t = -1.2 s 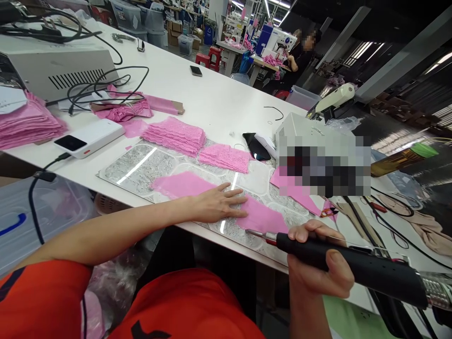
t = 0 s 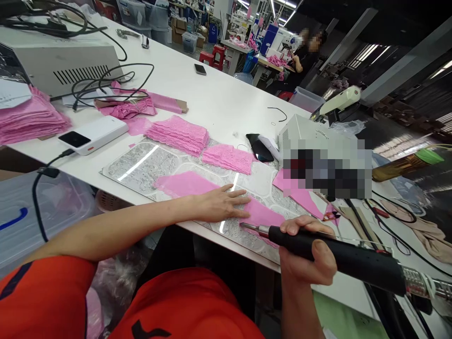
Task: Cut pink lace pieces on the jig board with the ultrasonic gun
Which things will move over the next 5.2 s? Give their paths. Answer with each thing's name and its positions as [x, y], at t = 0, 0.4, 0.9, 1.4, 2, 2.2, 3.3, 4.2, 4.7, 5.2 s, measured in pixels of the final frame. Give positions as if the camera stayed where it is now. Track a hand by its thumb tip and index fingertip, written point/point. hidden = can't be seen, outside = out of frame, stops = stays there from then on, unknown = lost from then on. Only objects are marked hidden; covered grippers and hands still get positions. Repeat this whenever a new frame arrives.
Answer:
black ultrasonic gun: [343, 257] [340, 262] [290, 250] [289, 248] [292, 247] [290, 247] [258, 215] [224, 197] [202, 185] [187, 179]
left hand: [230, 211]/[247, 217] [215, 197]/[230, 203] [189, 220]/[206, 210] [189, 220]/[203, 209] [189, 221]/[204, 210] [189, 221]/[204, 210] [144, 184]/[165, 183] [148, 186]/[156, 190] stops
right hand: [315, 243]/[309, 230] [316, 251]/[305, 232] [270, 239]/[264, 221] [269, 238]/[262, 221] [272, 235]/[266, 218] [270, 234]/[264, 216] [241, 207]/[236, 193] [206, 191]/[202, 178] [186, 180]/[183, 169] [174, 175]/[171, 166]

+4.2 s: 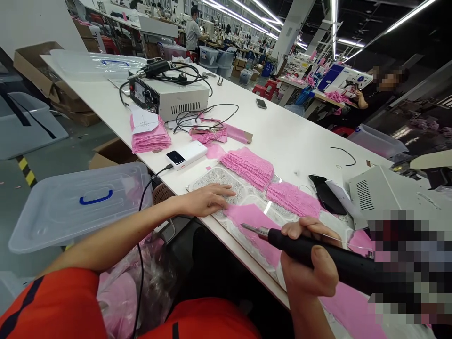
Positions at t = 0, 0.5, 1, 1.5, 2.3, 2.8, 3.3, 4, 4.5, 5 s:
black ultrasonic gun: [350, 268] [322, 245] [298, 229] [299, 227] [298, 218] [344, 225] [333, 218] [329, 220] [327, 219] [317, 215]
left hand: [223, 208]/[226, 212] [221, 207]/[227, 213] [220, 205]/[229, 212] [218, 202]/[229, 211] [211, 201]/[225, 211] [218, 211]/[234, 214] stops
right hand: [313, 247]/[311, 231] [292, 228]/[291, 216] [275, 216]/[274, 207] [274, 213]/[273, 209] [275, 205]/[276, 203] [319, 206]/[320, 204] [310, 202]/[311, 200] [304, 204]/[305, 202] [300, 203]/[301, 200] [289, 200]/[291, 200]

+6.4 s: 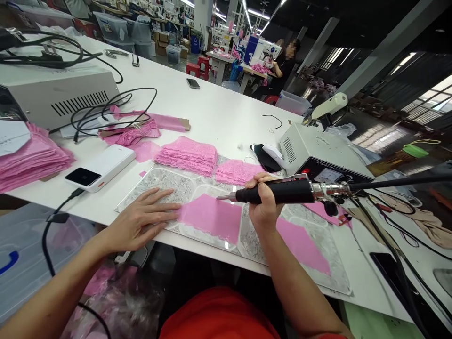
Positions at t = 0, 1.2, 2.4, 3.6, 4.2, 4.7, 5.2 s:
black ultrasonic gun: [282, 192] [298, 198] [323, 205] [336, 216] [332, 218] [387, 226] [366, 221]
left hand: [163, 223]/[182, 217] [162, 222]/[182, 216] [164, 222]/[184, 214] [165, 222]/[185, 214] [164, 222]/[182, 214] [169, 215]/[184, 208] [243, 237]/[255, 230]
right hand: [262, 184]/[263, 183] [275, 190]/[275, 188] [296, 196]/[297, 195] [309, 211]/[303, 208] [303, 215]/[298, 211] [349, 218]/[345, 211] [331, 210]/[329, 206]

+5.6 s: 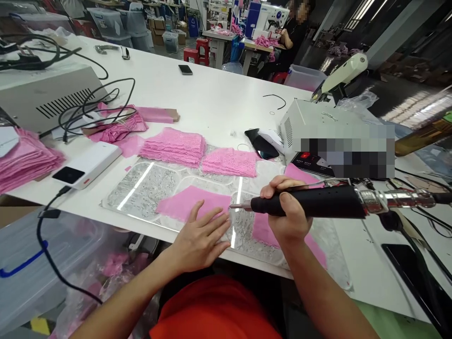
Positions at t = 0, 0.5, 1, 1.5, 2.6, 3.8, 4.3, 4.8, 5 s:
black ultrasonic gun: [316, 202] [310, 201] [376, 198] [361, 198] outside outside outside outside outside
left hand: [228, 241]/[233, 226] [228, 243]/[233, 227] [238, 249]/[246, 238] [262, 251]/[265, 234] [262, 239]/[271, 231] [274, 229]/[274, 213] [273, 230]/[277, 212] stops
right hand: [281, 195]/[280, 190] [276, 194]/[276, 192] [328, 188]/[327, 184] [324, 189]/[324, 185] [397, 206]/[393, 200] [402, 224]/[402, 219] [440, 236]/[438, 232] outside outside

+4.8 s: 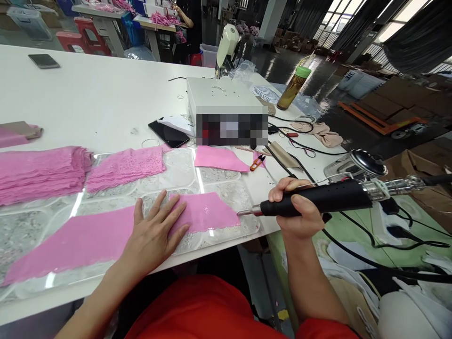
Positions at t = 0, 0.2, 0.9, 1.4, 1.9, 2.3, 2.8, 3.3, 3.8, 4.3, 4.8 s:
black ultrasonic gun: [323, 199] [323, 199] [310, 193] [306, 193] [294, 188] [286, 186] [269, 183] [250, 180] [241, 179] [227, 180] [227, 182]
left hand: [186, 225]/[189, 203] [185, 225]/[188, 204] [186, 225]/[188, 204] [185, 225]/[187, 205] [185, 225]/[186, 206] [185, 225]/[186, 207] [184, 225]/[185, 207] [183, 224]/[184, 208] [184, 224]/[184, 208] [185, 224]/[182, 208] [172, 245]/[174, 232]
right hand: [294, 198]/[290, 192] [293, 198]/[290, 192] [281, 193]/[279, 188] [276, 193]/[275, 188] [269, 188]/[267, 182] [260, 185]/[259, 180] [247, 181]/[247, 175] [231, 179]/[230, 174] [224, 178]/[223, 174] [211, 180]/[212, 175] [210, 181]/[210, 175]

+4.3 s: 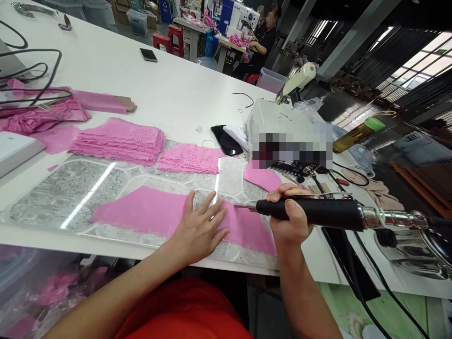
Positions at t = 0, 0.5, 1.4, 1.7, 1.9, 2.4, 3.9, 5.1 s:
black ultrasonic gun: [318, 212] [323, 213] [299, 207] [300, 212] [300, 212] [299, 212] [326, 250] [326, 250]
pink lace piece: [247, 228] [247, 228] [247, 228] [247, 228] [247, 228] [247, 228] [193, 206] [152, 215]
left hand: [229, 228]/[229, 212] [220, 244]/[224, 233] [216, 251]/[219, 236] [216, 252]/[219, 236] [216, 253]/[219, 236] [217, 253]/[219, 236] [162, 185]/[166, 186] [97, 215]/[116, 205]
right hand: [287, 202]/[288, 197] [290, 203]/[291, 197] [271, 201]/[270, 196] [271, 208]/[270, 203] [271, 208]/[269, 202] [268, 209]/[266, 204] [266, 272]/[264, 264] [177, 237]/[176, 242]

